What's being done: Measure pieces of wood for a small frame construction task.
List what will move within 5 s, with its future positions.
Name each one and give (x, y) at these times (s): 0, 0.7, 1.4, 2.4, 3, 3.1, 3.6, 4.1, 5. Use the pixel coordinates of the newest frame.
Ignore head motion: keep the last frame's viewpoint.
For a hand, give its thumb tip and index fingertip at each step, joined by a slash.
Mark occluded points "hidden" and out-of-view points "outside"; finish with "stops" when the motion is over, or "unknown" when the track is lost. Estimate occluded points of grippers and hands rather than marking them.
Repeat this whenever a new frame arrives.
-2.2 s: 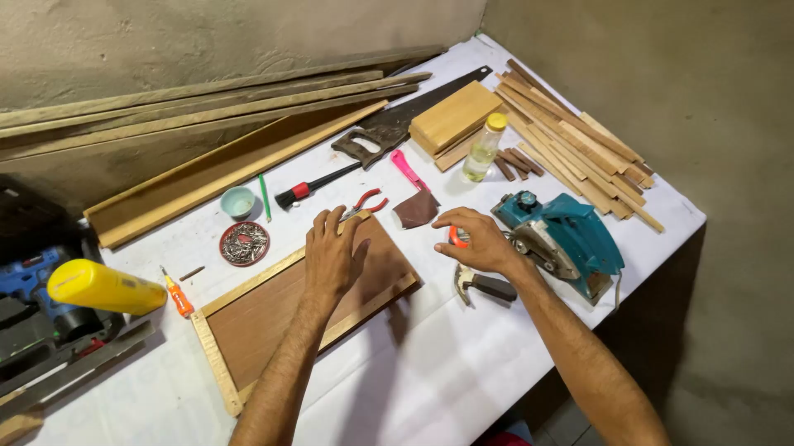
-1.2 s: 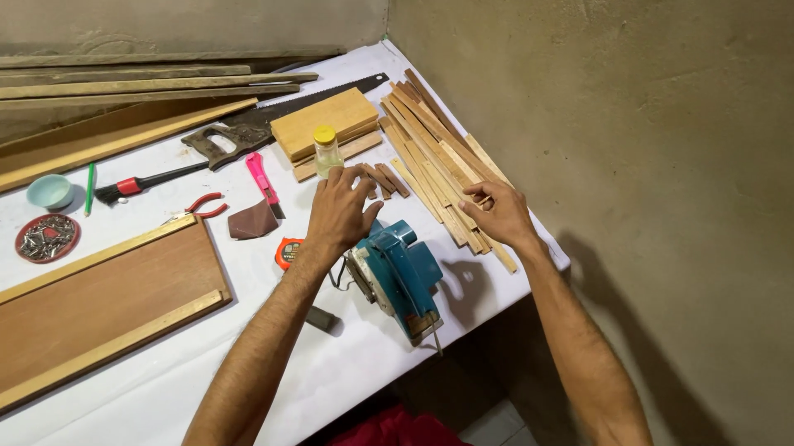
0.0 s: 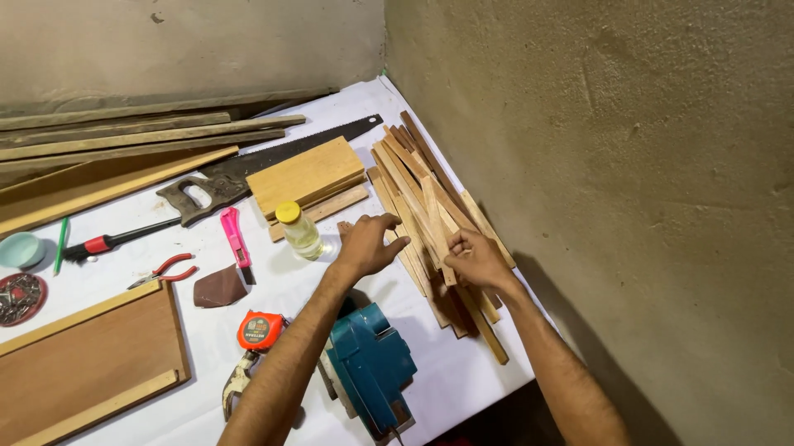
short light wooden strip: (438, 230) (429, 200) (414, 220) (265, 235) (148, 286) (139, 298) (149, 312) (166, 323) (175, 320)
left hand: (407, 242)/(398, 224) (413, 175)/(428, 166) (395, 184)/(391, 175) (219, 221)/(245, 204) (95, 282)/(113, 267) (84, 292)/(101, 275) (100, 320)/(93, 308) (110, 326)/(109, 309) (130, 329)/(122, 309)
right hand: (450, 260)/(450, 252) (442, 235)/(440, 222) (439, 253)/(426, 249) (272, 265)/(265, 272) (147, 309)/(150, 323) (133, 331)/(139, 334) (137, 331)/(144, 326) (152, 336)/(162, 329) (163, 333)/(177, 327)

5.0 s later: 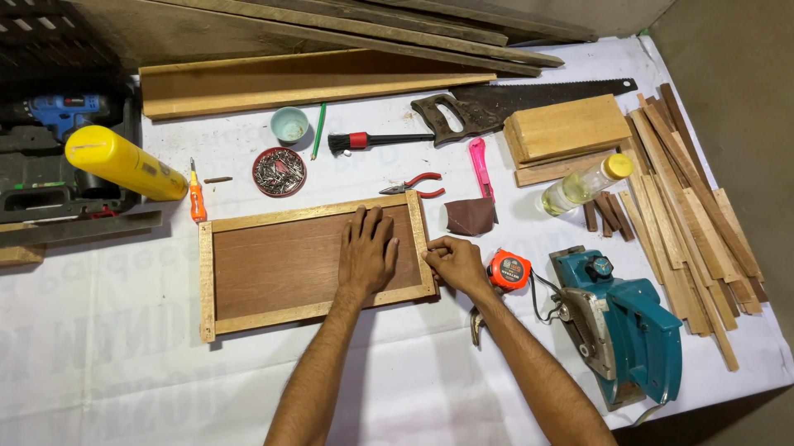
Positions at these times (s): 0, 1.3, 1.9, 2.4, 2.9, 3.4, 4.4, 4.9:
small metal nail: hidden hidden hidden hidden hidden (281, 160) (490, 198) (494, 240)
left hand: (395, 241)/(387, 219) (381, 240)/(372, 219) (243, 186)/(237, 177) (253, 170)/(243, 157) (257, 167)/(254, 164) (272, 159)/(271, 154) (485, 203)/(489, 196) (492, 244)/(492, 238)
right hand: (424, 254)/(428, 251) (429, 246)/(434, 231) (292, 183)/(296, 176) (267, 170)/(270, 160) (270, 174)/(272, 164) (290, 164)/(291, 165) (506, 243)/(505, 236) (494, 341)/(504, 311)

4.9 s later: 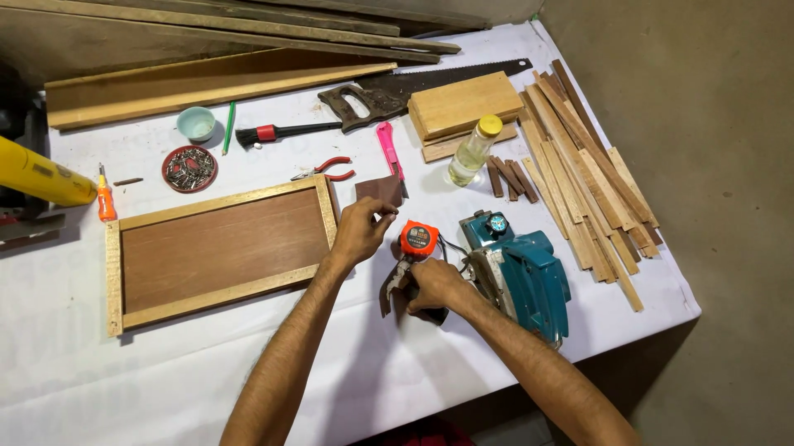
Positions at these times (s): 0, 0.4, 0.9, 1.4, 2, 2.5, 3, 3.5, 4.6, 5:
claw hammer with black handle: (413, 301) (411, 260) (407, 207) (361, 181) (349, 195) (349, 197) (347, 197) (348, 197) (328, 178) (332, 163)
small metal nail: (395, 213) (389, 218) (315, 195) (296, 178) (308, 178) (315, 181) stops
left hand: (393, 216)/(394, 211) (390, 220)/(389, 216) (317, 195)/(318, 191) (293, 181)/(291, 180) (307, 180)/(306, 180) (314, 184)/(313, 183) (314, 183)/(313, 182) (314, 185)/(313, 184) (320, 195)/(309, 177) (320, 194)/(311, 177)
right hand: (413, 311)/(423, 284) (409, 280)/(420, 264) (398, 201)/(392, 206) (335, 187)/(348, 188) (319, 213)/(345, 185) (319, 216)/(346, 188) (321, 219)/(351, 199) (322, 217)/(351, 198) (316, 183)/(329, 195) (320, 167)/(333, 182)

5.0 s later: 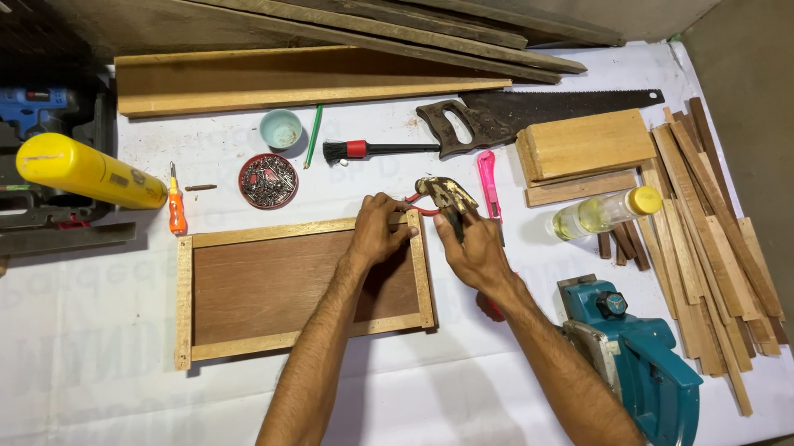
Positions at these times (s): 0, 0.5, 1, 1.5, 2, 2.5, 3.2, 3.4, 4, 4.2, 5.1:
claw hammer with black handle: (453, 214) (444, 218) (436, 229) (439, 228) (539, 246) (554, 255) (560, 292) stops
piece of brown sandpaper with grey back: (494, 232) (494, 232) (494, 232) (494, 232) (494, 232) (494, 232) (483, 238) (478, 241) (506, 232) (499, 245) (584, 308)
left hand: (417, 232)/(407, 209) (414, 231)/(405, 208) (416, 231)/(407, 209) (416, 230)/(406, 208) (473, 237)/(474, 205) (512, 265)/(523, 250) (448, 247)/(447, 231) (447, 247)/(445, 230) (491, 235)/(471, 216) (480, 237)/(466, 236) (555, 315)/(529, 284)
right hand: (440, 219)/(448, 235) (433, 224)/(444, 238) (427, 233)/(435, 239) (429, 230)/(437, 238) (527, 251)/(539, 244) (535, 273)/(553, 250) (489, 242)/(510, 204) (483, 255)/(490, 207) (491, 255)/(484, 243) (508, 253)/(497, 225) (541, 283)/(564, 262)

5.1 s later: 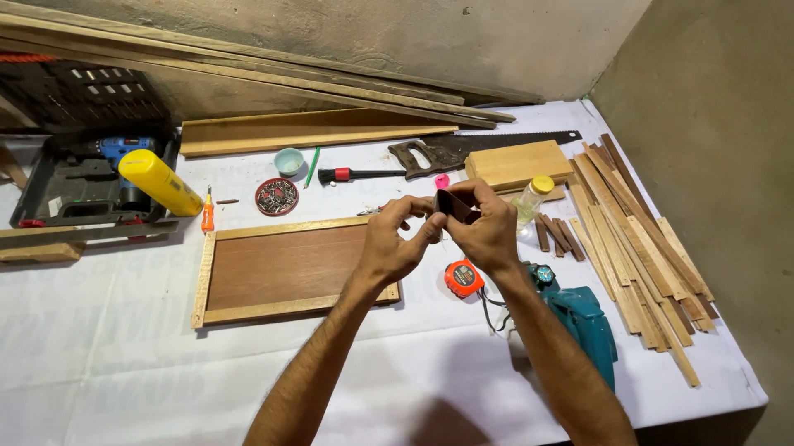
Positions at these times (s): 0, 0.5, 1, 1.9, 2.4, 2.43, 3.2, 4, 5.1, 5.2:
piece of brown sandpaper with grey back: (452, 206) (387, 220) (390, 220) (408, 245) (399, 229) (400, 229) (393, 242) (388, 271) (386, 270) (387, 279)
left hand: (443, 221)/(434, 214) (383, 217)/(378, 196) (381, 217)/(377, 216) (388, 243)/(395, 243) (379, 232)/(394, 244) (378, 233)/(394, 245) (383, 248)/(372, 236) (371, 289)/(383, 276) (373, 285)/(386, 266) (371, 295)/(386, 275)
right hand: (438, 209)/(449, 193) (409, 236)/(404, 217) (416, 221)/(420, 225) (427, 241)/(415, 240) (424, 228)/(411, 239) (425, 228)/(410, 238) (406, 245)/(413, 256) (405, 289)/(390, 267) (403, 285)/(389, 262) (405, 294)/(390, 271)

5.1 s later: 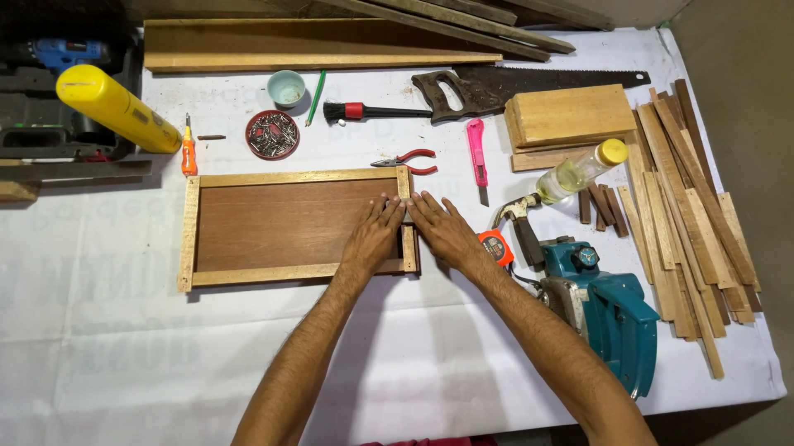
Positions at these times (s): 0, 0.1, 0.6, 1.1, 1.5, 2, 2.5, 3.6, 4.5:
piece of brown sandpaper with grey back: (407, 212) (407, 221) (407, 219) (404, 193) (406, 232) (409, 212) (406, 198) (405, 187) (409, 231)
left hand: (387, 224)/(403, 203) (384, 235)/(402, 214) (383, 237)/(401, 213) (384, 211)/(399, 188) (386, 250)/(400, 227) (384, 232)/(402, 206) (387, 214)/(399, 191) (383, 206)/(399, 182) (387, 250)/(402, 228)
right hand: (422, 227)/(408, 201) (423, 239)/(410, 211) (428, 233)/(410, 208) (429, 210)/(407, 185) (426, 250)/(409, 224) (425, 230)/(411, 202) (429, 218)/(409, 189) (423, 203)/(407, 179) (429, 251)/(413, 225)

